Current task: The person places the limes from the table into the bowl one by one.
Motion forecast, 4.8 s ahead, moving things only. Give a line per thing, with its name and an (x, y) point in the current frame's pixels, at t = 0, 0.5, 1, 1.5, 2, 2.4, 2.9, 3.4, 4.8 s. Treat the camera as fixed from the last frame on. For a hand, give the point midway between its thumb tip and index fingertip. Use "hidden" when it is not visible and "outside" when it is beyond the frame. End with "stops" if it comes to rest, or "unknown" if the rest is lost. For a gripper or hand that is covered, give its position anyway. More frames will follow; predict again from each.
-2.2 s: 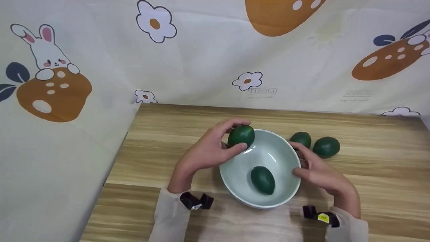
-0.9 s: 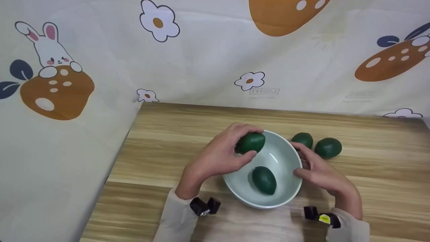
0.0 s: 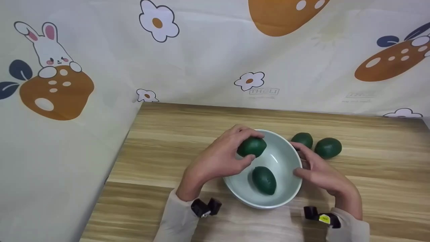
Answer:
green lime: (252, 147) (253, 154) (250, 161) stops
left hand: (256, 149) (254, 147) (251, 146) (237, 142) (233, 145) (233, 146) (234, 148) (233, 149) (230, 151)

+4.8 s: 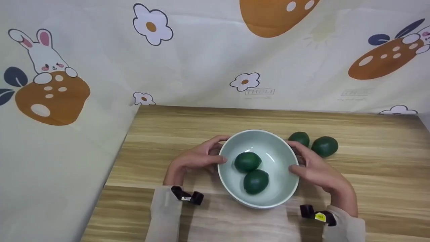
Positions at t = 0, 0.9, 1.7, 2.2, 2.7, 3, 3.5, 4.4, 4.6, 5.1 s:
right hand: (282, 156) (287, 145) (293, 135) (288, 141) (285, 145) (285, 146) (286, 147) (293, 141) stops

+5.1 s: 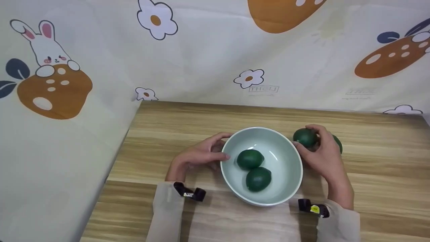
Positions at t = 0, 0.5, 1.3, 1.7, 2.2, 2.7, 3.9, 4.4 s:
green lime: (305, 138) (307, 137) (306, 135) (302, 136) (292, 137) (283, 140) (272, 146) (271, 148)
right hand: (298, 137) (298, 136) (298, 133) (294, 134) (284, 136) (275, 139) (264, 148) (262, 153)

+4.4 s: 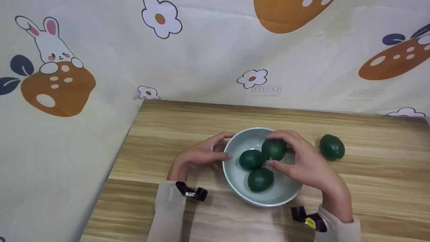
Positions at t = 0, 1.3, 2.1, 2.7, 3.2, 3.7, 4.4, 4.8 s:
green lime: (274, 149) (274, 164) stops
right hand: (265, 153) (270, 149) (287, 139) (302, 135) (302, 137) (306, 137) (307, 136) (310, 136)

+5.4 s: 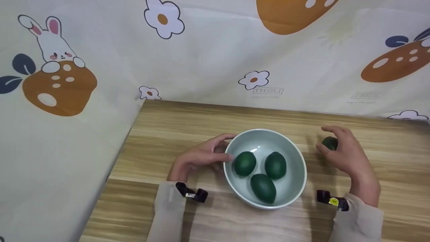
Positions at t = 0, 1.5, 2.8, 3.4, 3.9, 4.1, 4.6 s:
green lime: (331, 146) (332, 148) (332, 150) (329, 149) (321, 146) (319, 146) (318, 146)
right hand: (316, 139) (326, 148) (325, 150) (321, 147) (314, 145) stops

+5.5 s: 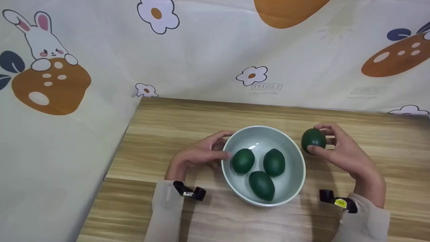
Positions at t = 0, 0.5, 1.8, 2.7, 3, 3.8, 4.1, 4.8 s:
green lime: (314, 141) (310, 140) (307, 137) (298, 136) (293, 136) (289, 136) (287, 135) (283, 136)
right hand: (308, 139) (305, 138) (301, 136) (291, 135) (287, 136) (281, 136) (280, 137) (276, 137)

